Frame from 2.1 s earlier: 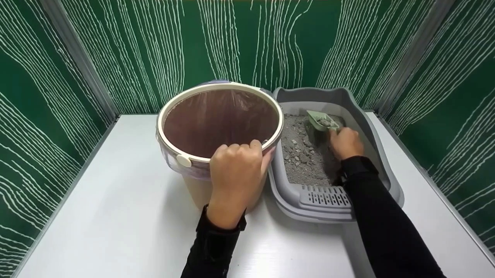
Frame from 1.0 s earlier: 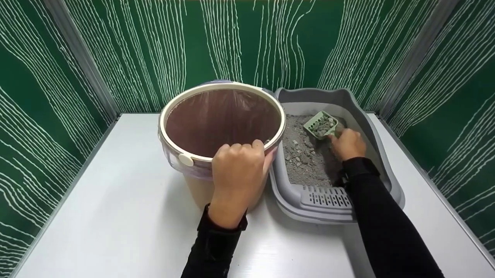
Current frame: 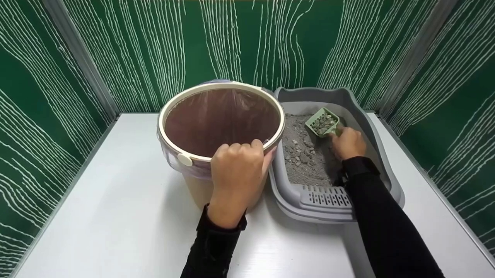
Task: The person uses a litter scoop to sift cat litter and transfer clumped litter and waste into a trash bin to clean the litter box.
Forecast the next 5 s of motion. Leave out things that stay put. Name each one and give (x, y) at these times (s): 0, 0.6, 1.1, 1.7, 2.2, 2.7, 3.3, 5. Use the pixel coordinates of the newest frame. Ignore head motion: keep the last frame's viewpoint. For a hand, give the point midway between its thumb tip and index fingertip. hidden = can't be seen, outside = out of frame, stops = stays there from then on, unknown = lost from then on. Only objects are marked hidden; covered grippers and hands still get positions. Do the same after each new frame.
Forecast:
green slotted litter scoop: (324, 124) (325, 120) (324, 122) (327, 97) (294, 78) (250, 104) (236, 104) (312, 168)
right hand: (344, 129) (344, 132) (344, 133) (347, 105) (323, 88) (280, 106) (272, 107) (335, 164)

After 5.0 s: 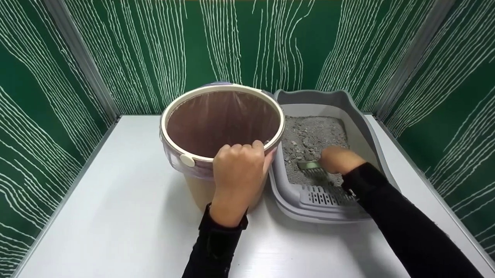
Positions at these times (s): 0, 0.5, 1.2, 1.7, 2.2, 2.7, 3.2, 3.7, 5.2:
green slotted litter scoop: (312, 168) (309, 158) (307, 147) (309, 142) (312, 127) (314, 121) (313, 123) stops

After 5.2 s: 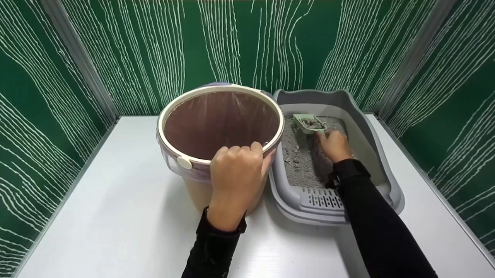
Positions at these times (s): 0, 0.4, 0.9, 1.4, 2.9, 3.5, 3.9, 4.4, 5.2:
green slotted litter scoop: (310, 124) (310, 123) (312, 122) (311, 123) (311, 121) (315, 91) (292, 69) (253, 104) (239, 106)
right hand: (330, 135) (331, 137) (332, 130) (331, 135) (332, 127) (336, 99) (321, 79) (287, 108) (273, 111)

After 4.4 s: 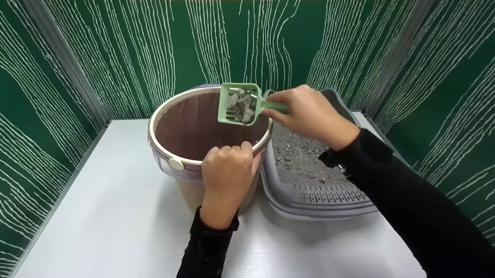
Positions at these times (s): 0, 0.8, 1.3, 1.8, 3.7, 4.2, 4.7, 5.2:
green slotted litter scoop: (243, 104) (229, 107) (255, 71) (301, 139) hidden (284, 143) (289, 127) (292, 119)
right hand: (275, 107) (263, 111) (289, 84) (326, 136) unknown

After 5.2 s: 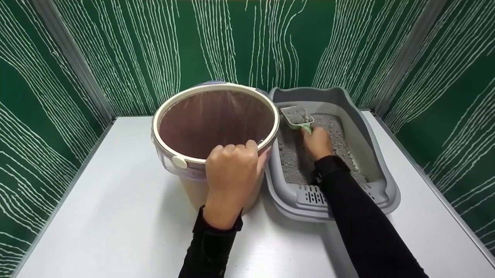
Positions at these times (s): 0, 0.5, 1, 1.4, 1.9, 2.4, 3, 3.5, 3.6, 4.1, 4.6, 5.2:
green slotted litter scoop: (298, 117) (297, 118) (297, 118) (296, 117) (297, 120) (296, 117) (296, 118) (296, 116) (297, 118) (297, 118) (296, 117) (299, 99)
right hand: (316, 129) (317, 127) (317, 128) (315, 130) (317, 128) (316, 126) (314, 132) (316, 129) (316, 128) (315, 128) (316, 127) (318, 112)

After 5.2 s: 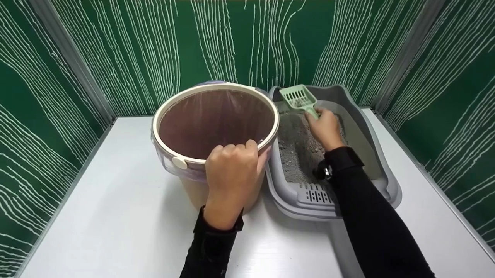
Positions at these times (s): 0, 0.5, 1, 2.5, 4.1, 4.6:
green slotted litter scoop: (299, 98) (283, 67) (236, 98) (312, 76) (285, 155) (285, 147)
right hand: (318, 111) (309, 81) (269, 103) (348, 95) (303, 156) (301, 151)

